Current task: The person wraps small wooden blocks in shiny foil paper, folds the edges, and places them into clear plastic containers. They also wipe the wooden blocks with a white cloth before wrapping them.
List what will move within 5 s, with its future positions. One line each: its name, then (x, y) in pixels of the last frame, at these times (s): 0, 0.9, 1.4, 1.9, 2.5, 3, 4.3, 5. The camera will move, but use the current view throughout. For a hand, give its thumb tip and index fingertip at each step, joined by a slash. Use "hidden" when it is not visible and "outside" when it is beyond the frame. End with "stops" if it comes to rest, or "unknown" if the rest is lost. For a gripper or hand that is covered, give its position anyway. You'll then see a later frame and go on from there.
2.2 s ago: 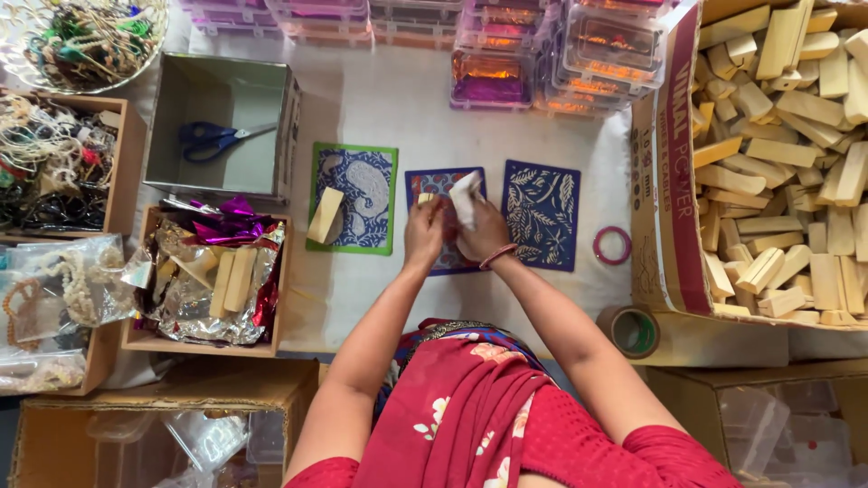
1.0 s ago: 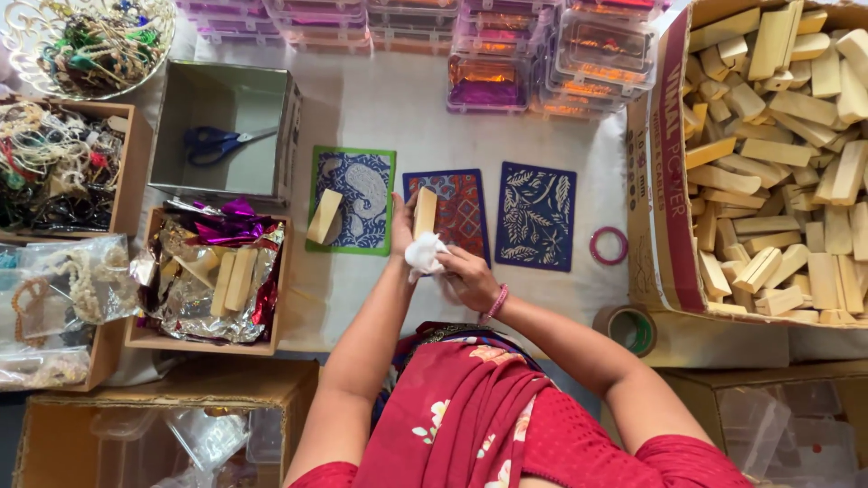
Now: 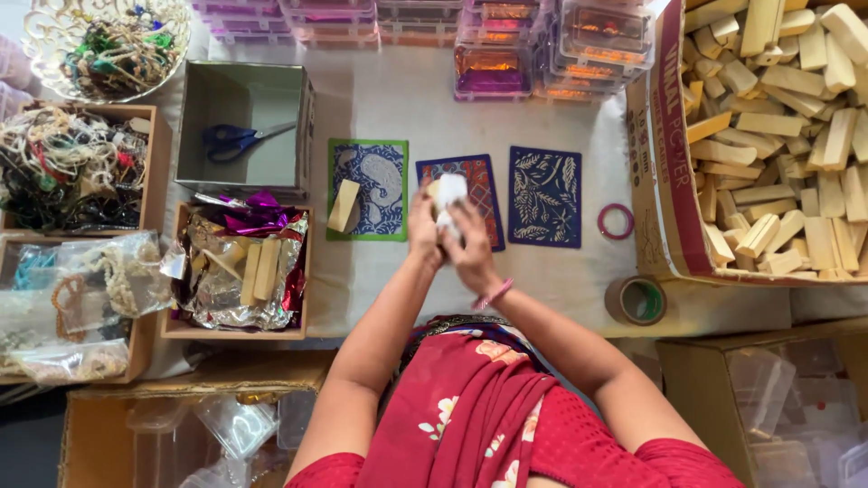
white cloth: (449, 194) (502, 195) (487, 181) (466, 225) (461, 187) (441, 188) (471, 199) (462, 192)
small wooden block: (437, 193) (440, 201) (440, 201) (426, 191) (438, 196) hidden (457, 227) (457, 203)
small wooden block: hidden (493, 180) (471, 196) (452, 210) (494, 204) (494, 204) (465, 228) hidden
left hand: (431, 198)/(432, 180) (465, 192)/(494, 183) (475, 194)/(495, 196) (439, 202)/(433, 196) (442, 195)/(422, 173) (428, 191)/(442, 187) (451, 202)/(458, 196) (462, 211)/(450, 188)
right hand: (446, 232)/(450, 207) (503, 232)/(496, 209) (493, 213)/(489, 196) (457, 214)/(458, 201) (466, 206)/(468, 190) (441, 220)/(438, 205) (478, 219)/(479, 200) (465, 196)/(461, 184)

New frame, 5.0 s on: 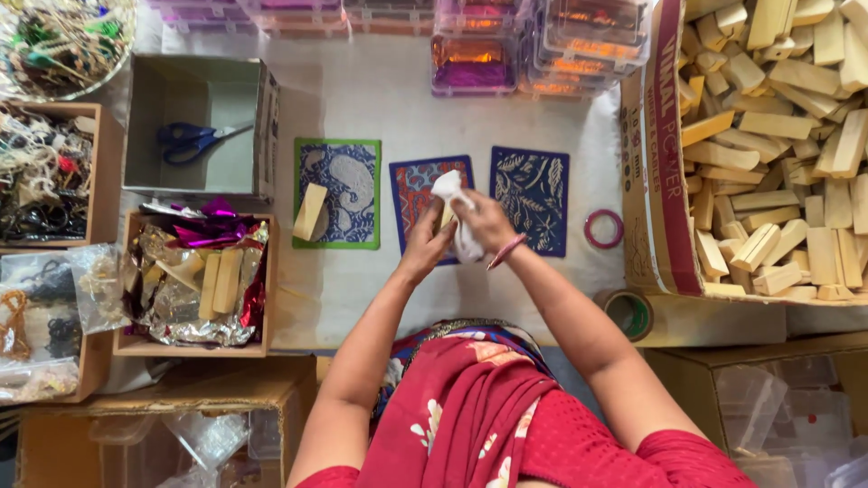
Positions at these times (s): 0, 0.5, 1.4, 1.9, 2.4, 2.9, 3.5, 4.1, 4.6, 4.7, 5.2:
white cloth: (453, 201) (459, 186) (442, 201) (467, 195) (476, 165) (477, 169) (483, 166) (471, 202) (482, 171) (462, 194) (468, 207)
small wooden block: (446, 214) hidden hidden (466, 231) (466, 215) (472, 223) (464, 197) (446, 188) (463, 197) (460, 196) (442, 189)
small wooden block: hidden hidden hidden (471, 235) (473, 218) (476, 226) (471, 200) (458, 190) (456, 192) stops
left hand: (452, 221)/(440, 195) (451, 205)/(452, 187) (448, 208)/(461, 205) (470, 225)/(474, 209) (456, 210)/(468, 201) (463, 210)/(475, 194) (465, 207)/(464, 183) (443, 201)/(443, 183) (458, 206)/(463, 189) (450, 202)/(458, 186) (440, 193)/(434, 176)
right hand: (455, 205)/(452, 191) (462, 216)/(465, 184) (456, 224)/(453, 191) (472, 185)/(469, 184) (485, 188)/(486, 164) (471, 193)/(470, 179) (484, 195)/(483, 177) (457, 211)/(467, 188) (479, 202)/(474, 182) (457, 224)/(453, 199) (461, 219)/(465, 200)

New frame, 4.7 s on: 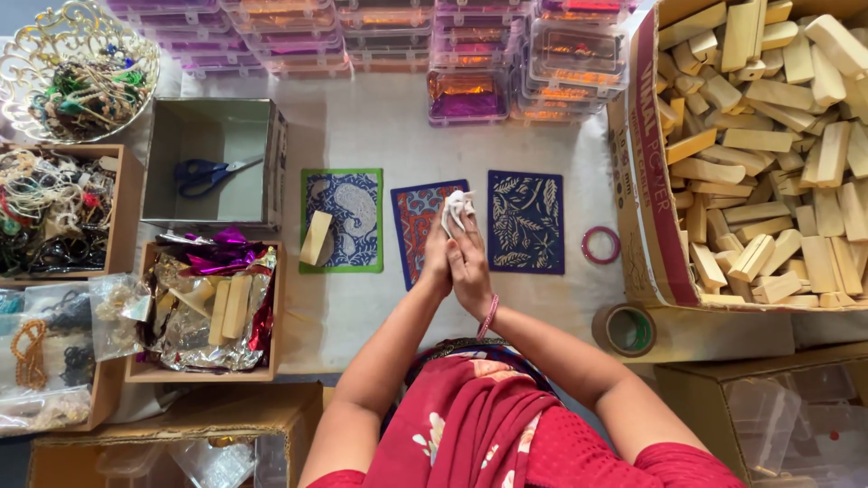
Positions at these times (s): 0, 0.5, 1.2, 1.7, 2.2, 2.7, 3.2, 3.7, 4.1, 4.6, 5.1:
white cloth: (457, 211) (464, 224) (450, 230) (439, 207) (428, 226) (445, 213) (434, 224) (458, 201) (446, 227) (455, 205) (442, 232)
small wooden block: (455, 213) (438, 207) (419, 210) (438, 212) (454, 213) (448, 247) (455, 232) (452, 242) (451, 242) (450, 241) hidden
small wooden block: (450, 210) (449, 212) (433, 216) hidden hidden hidden hidden hidden hidden hidden hidden
left hand: (447, 220)/(454, 205) (436, 211)/(431, 196) (419, 205)/(414, 190) (440, 207)/(467, 200) (432, 219)/(448, 221) (438, 232)/(450, 232) (439, 227)/(450, 231) (440, 230)/(449, 234) stops
right hand: (453, 240)/(449, 217) (457, 236)/(462, 218) (444, 239)/(444, 218) (452, 239)/(449, 208) (441, 251)/(429, 230) (459, 228)/(444, 210) (461, 231)/(449, 218) (462, 229)/(447, 210) (460, 242)/(451, 219) (464, 230)/(447, 213) (456, 251)/(442, 230)

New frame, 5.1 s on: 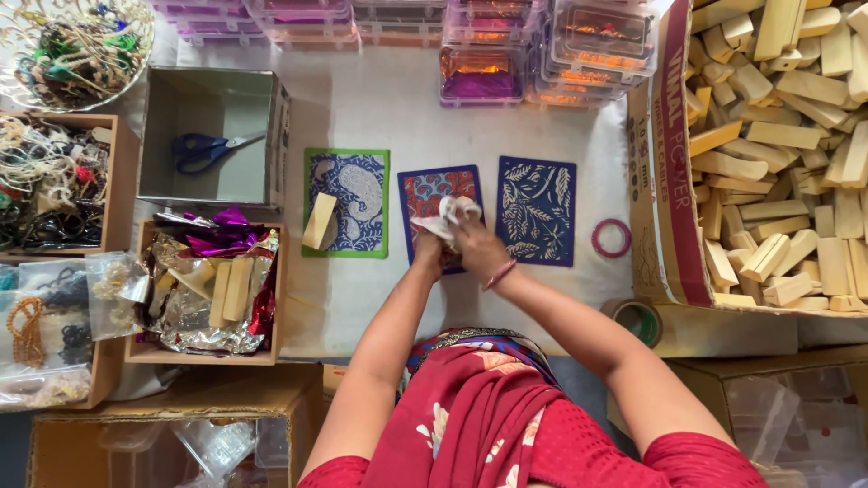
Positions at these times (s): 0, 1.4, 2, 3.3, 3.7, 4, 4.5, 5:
white cloth: (449, 217) (458, 214) (454, 210) (488, 195) (486, 215) (479, 195) (470, 198) (481, 190)
small wooden block: hidden hidden (441, 234) hidden (482, 232) (478, 222) (472, 204) (465, 186)
left hand: (445, 218)/(450, 220) (450, 236)/(422, 196) (454, 243)/(418, 200) (480, 229)/(478, 213) (481, 226)/(480, 223) (466, 212)/(479, 222) (463, 214)/(475, 216) (468, 199)/(466, 184)
right hand: (462, 237)/(449, 215) (458, 245)/(448, 226) (452, 236)/(441, 226) (498, 199)/(496, 196) (491, 200)/(487, 201) (475, 214)/(476, 200) (471, 226)/(468, 201) (474, 206)/(480, 194)

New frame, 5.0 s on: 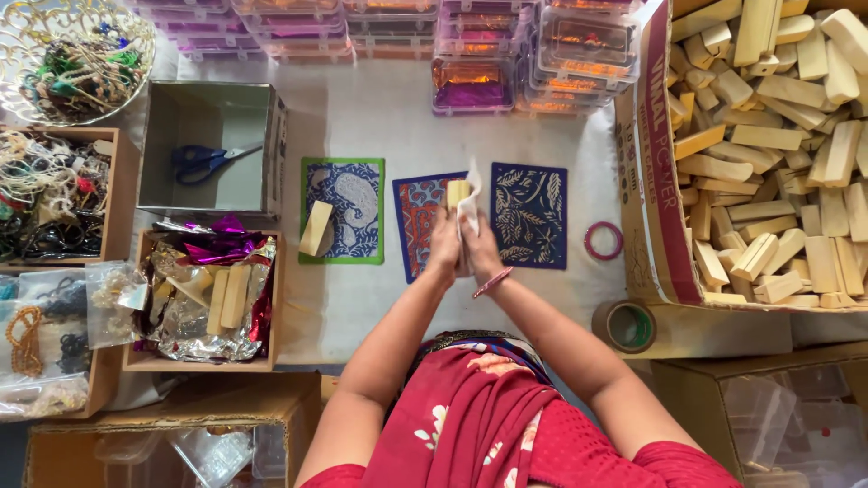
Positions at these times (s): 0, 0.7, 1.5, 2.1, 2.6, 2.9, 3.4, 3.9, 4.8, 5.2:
white cloth: (469, 201) (455, 205) (467, 192) (446, 216) (445, 207) (448, 203) (465, 227) (466, 190) (458, 203) (436, 221)
small wooden block: (453, 197) (434, 197) (427, 198) (422, 199) (422, 197) (425, 198) (429, 200) hidden hidden hidden
small wooden block: (462, 194) (444, 194) (435, 195) (429, 196) (429, 197) (432, 197) (436, 198) hidden hidden hidden
left hand: (457, 209)/(454, 195) (441, 203)/(435, 188) (459, 221)/(465, 216) (420, 193)/(411, 172) (423, 200)/(416, 182) (433, 210)/(449, 203) (435, 199)/(422, 180) (453, 214)/(466, 207) (473, 235)/(439, 192) (438, 217)/(450, 208)
right hand: (463, 216)/(469, 204) (456, 220)/(449, 207) (472, 200)/(469, 182) (446, 247)/(450, 214) (445, 231)/(450, 205) (456, 223)/(454, 197) (463, 237)/(466, 224) (462, 228)/(460, 198) (475, 207)/(471, 201) (443, 239)/(443, 219)

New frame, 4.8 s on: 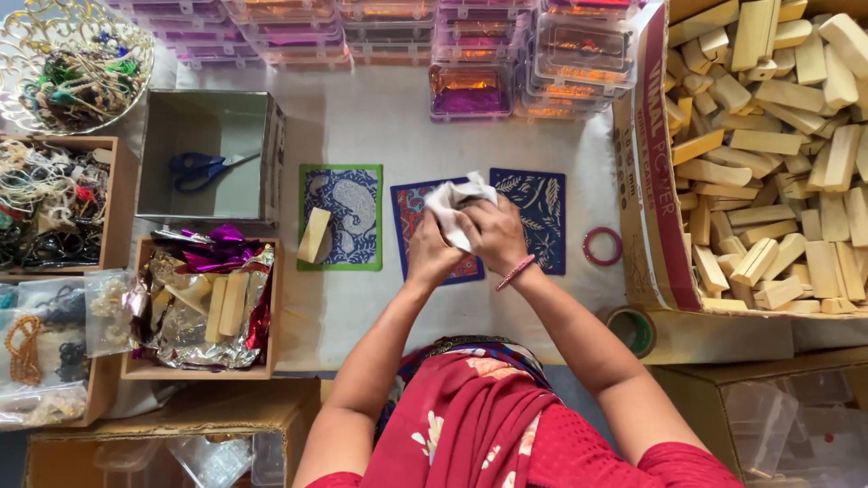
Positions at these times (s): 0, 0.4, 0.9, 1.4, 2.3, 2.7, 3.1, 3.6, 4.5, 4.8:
white cloth: (457, 205) (435, 222) (460, 200) (455, 197) (439, 221) (463, 211) (433, 227) (433, 212) (433, 209) (431, 224)
left hand: (472, 236)/(438, 193) (437, 218)/(449, 209) (448, 217)/(464, 209) (441, 210)/(464, 207) (451, 217)/(462, 214) (456, 236)/(442, 198) (435, 249)/(408, 211) (435, 257)/(400, 214) (432, 254)/(400, 214) (431, 252)/(400, 214)
right hand: (474, 208)/(470, 202) (442, 241)/(442, 220) (449, 243)/(448, 222) (437, 231)/(443, 219) (445, 225)/(443, 212) (461, 223)/(460, 211) (434, 254)/(426, 236) (441, 241)/(426, 219) (446, 242)/(428, 221) (434, 252)/(416, 234)

